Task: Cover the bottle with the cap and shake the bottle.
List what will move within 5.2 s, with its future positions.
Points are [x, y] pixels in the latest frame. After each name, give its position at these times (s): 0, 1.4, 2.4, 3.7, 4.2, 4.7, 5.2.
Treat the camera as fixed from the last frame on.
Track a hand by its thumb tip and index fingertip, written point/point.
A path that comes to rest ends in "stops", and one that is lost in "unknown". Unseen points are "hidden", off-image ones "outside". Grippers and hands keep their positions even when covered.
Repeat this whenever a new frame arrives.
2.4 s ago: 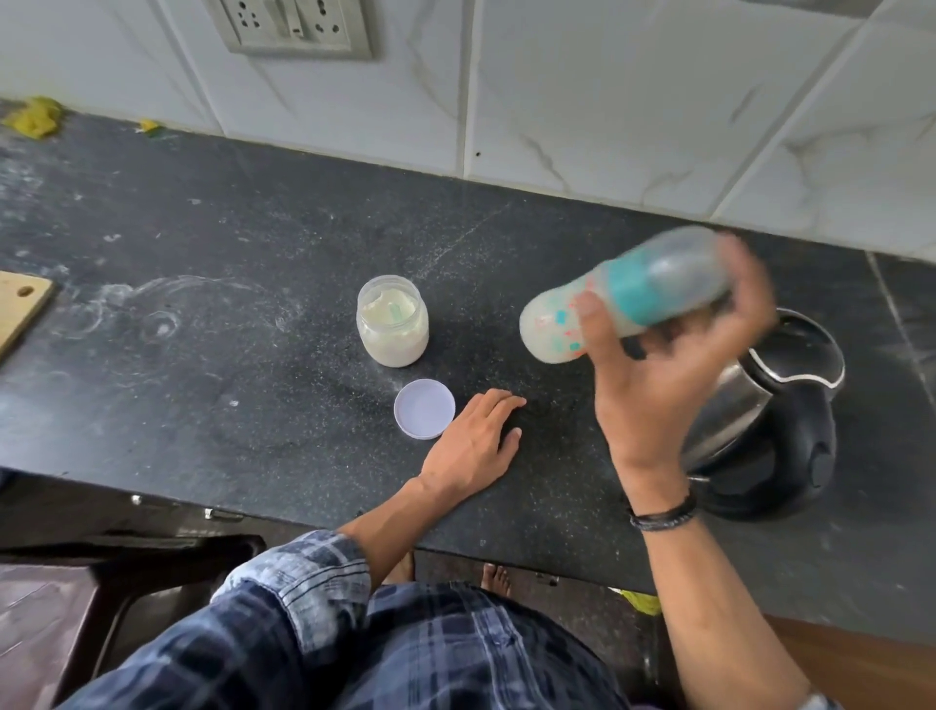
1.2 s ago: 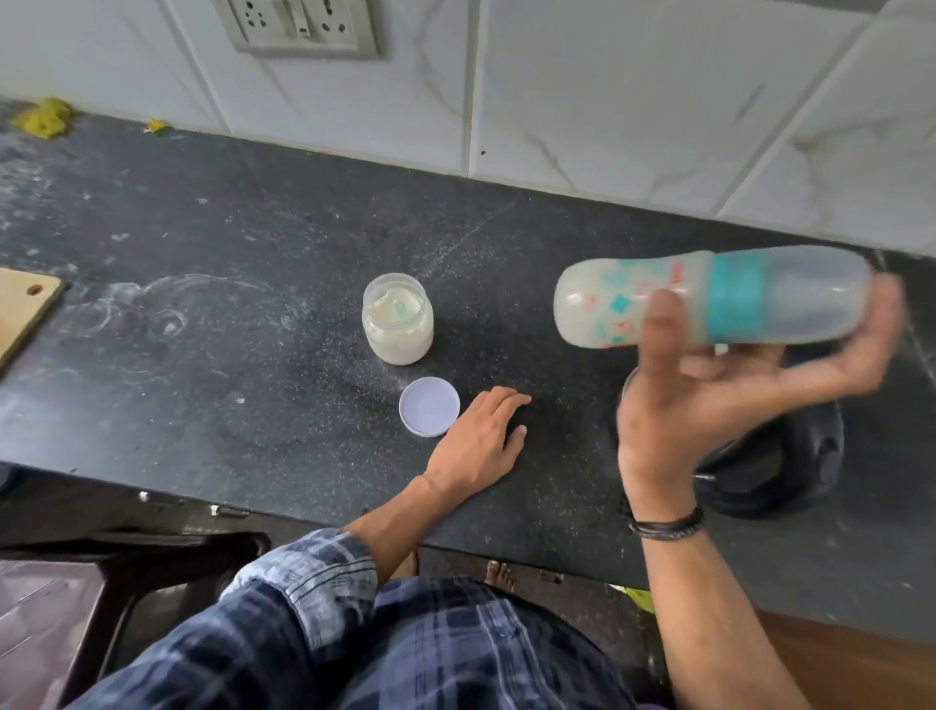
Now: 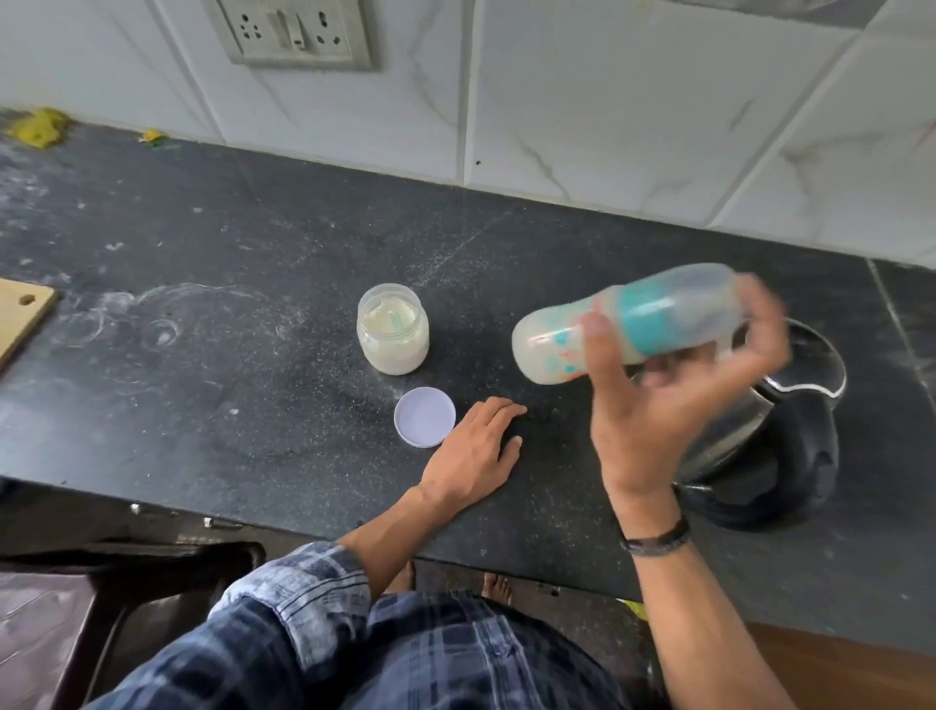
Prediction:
baby bottle with teal collar and clear cap: [624, 324] [527, 380] [674, 316] [682, 306] [644, 317] [618, 312] [596, 312]
right hand: [588, 317]/[723, 277] [492, 406]/[572, 322] [592, 337]/[755, 295] [611, 318]/[779, 285] [592, 326]/[754, 273] [577, 317]/[733, 259] [568, 318]/[705, 254]

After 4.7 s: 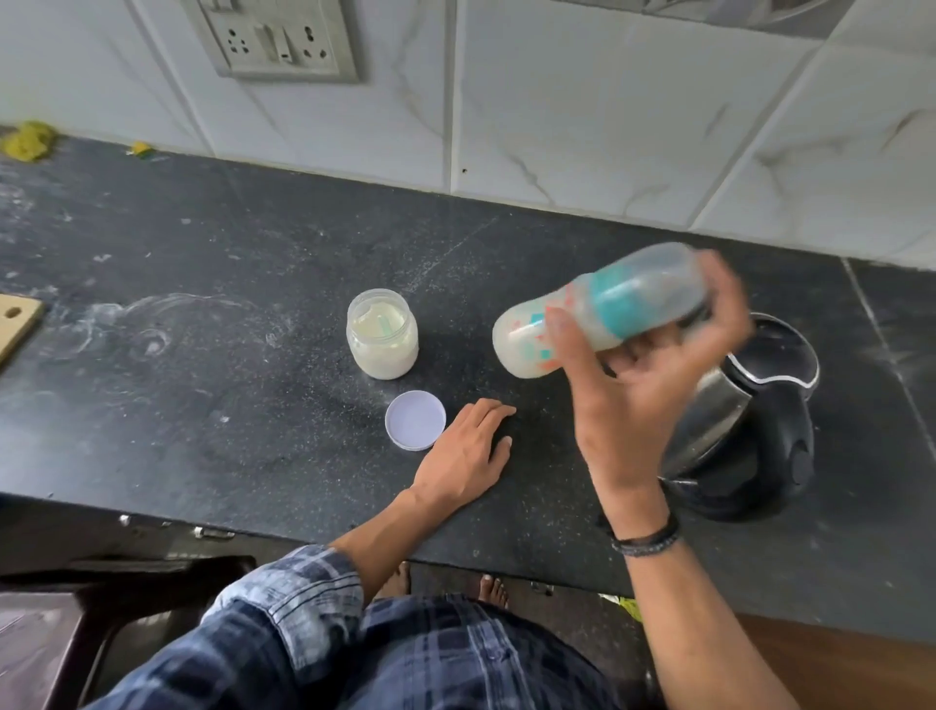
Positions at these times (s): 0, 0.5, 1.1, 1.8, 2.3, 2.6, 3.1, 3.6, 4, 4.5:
baby bottle with teal collar and clear cap: [597, 309] [577, 310] [590, 299] [594, 296] [591, 293] [563, 307] [572, 308] [607, 294] [599, 309] [577, 314]
right hand: [558, 315]/[703, 256] [550, 316]/[678, 252] [557, 300]/[685, 239] [569, 301]/[705, 247] [563, 294]/[683, 245] [545, 308]/[670, 246] [547, 305]/[672, 247] [562, 298]/[691, 248] [567, 301]/[707, 257] [553, 311]/[676, 256]

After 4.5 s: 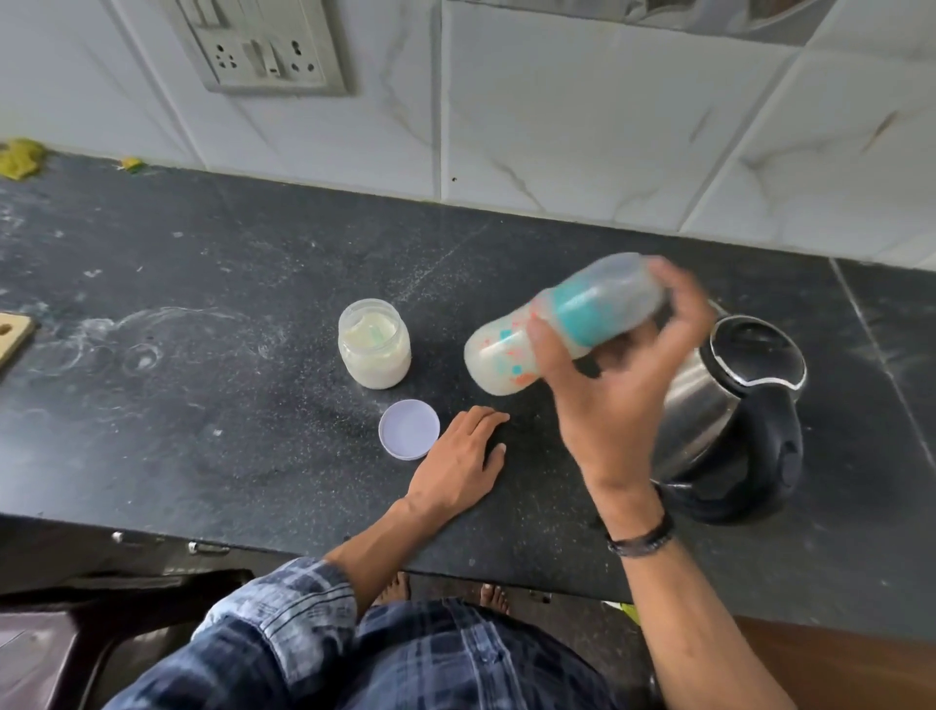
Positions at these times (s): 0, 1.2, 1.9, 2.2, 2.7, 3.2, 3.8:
baby bottle with teal collar and clear cap: [563, 322] [521, 367] [512, 375] [536, 346] [565, 316] [575, 315] [589, 327]
right hand: [539, 319]/[658, 263] [496, 371]/[568, 304] [475, 397]/[556, 311] [496, 364]/[618, 280] [531, 330]/[673, 246] [538, 332]/[682, 269] [550, 334]/[695, 275]

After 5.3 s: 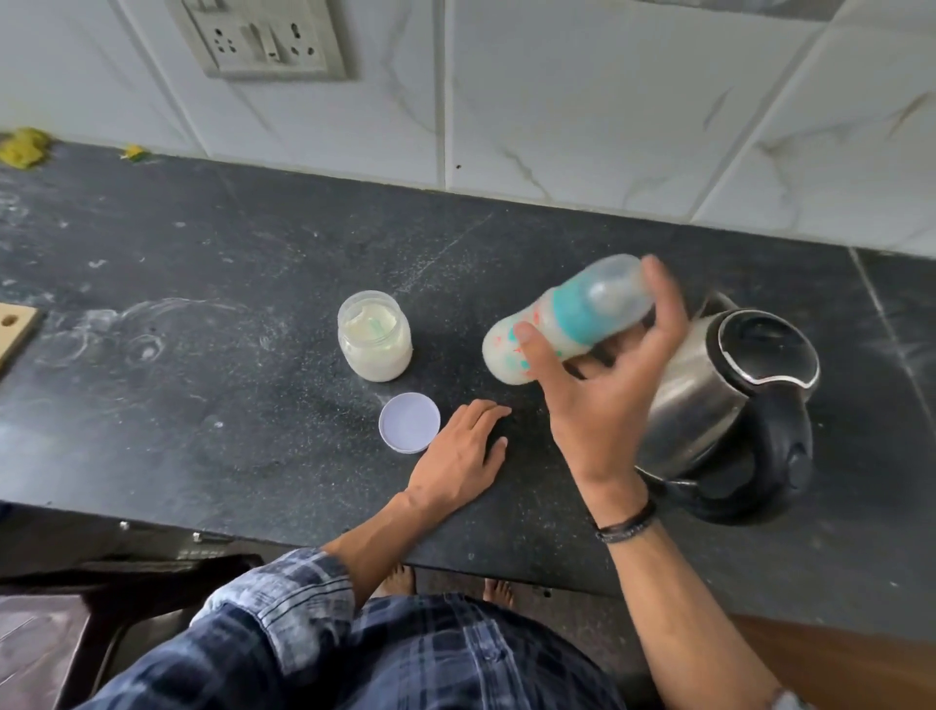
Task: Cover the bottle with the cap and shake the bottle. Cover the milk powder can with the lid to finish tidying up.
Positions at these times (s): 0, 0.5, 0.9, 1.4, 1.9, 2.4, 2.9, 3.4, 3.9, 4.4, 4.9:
baby bottle with teal collar and clear cap: [566, 319] [567, 311] [595, 321] [535, 331] [504, 351] stops
round lavender lid: [409, 422] [409, 422] [409, 422] [409, 422] [409, 422] [409, 422] [409, 422] [409, 422] [412, 421] [409, 421] [397, 294]
left hand: [504, 435]/[506, 407] [503, 436]/[504, 407] [505, 434]/[505, 405] [505, 433]/[505, 404] [505, 435]/[506, 407] [505, 435]/[506, 407] [504, 438]/[506, 406] [474, 461]/[477, 432] [385, 443]/[391, 419] [352, 399]/[342, 358] [377, 368]/[330, 309]
right hand: [529, 324]/[678, 251] [532, 313]/[672, 260] [537, 330]/[681, 281] [505, 338]/[575, 281] [483, 368]/[516, 310] [485, 378]/[519, 315] [533, 403]/[559, 350] [520, 443]/[515, 433] [419, 439]/[426, 399] [389, 451]/[402, 379] [364, 316]/[386, 258]

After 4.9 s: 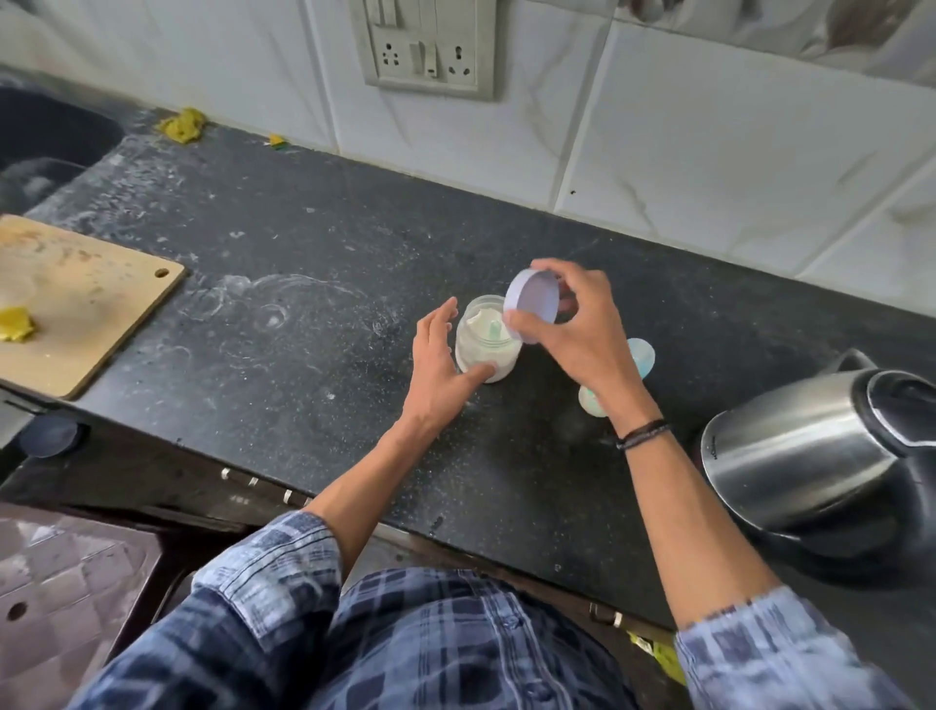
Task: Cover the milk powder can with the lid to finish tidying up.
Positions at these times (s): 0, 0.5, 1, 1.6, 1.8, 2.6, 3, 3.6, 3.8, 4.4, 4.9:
round lavender lid: [532, 302] [492, 284] [493, 313] stops
left hand: [495, 369]/[455, 307] [494, 352]/[453, 298] [504, 355]/[471, 302] [502, 355]/[476, 303] [503, 356]/[473, 307] stops
right hand: [507, 317]/[533, 267] [478, 304]/[511, 275] [482, 341]/[508, 302] [481, 345]/[507, 293] [483, 338]/[495, 277] [487, 326]/[512, 258] [475, 322]/[514, 267] [474, 339]/[488, 275] [464, 323]/[504, 271] [475, 341]/[488, 287] [475, 345]/[484, 292]

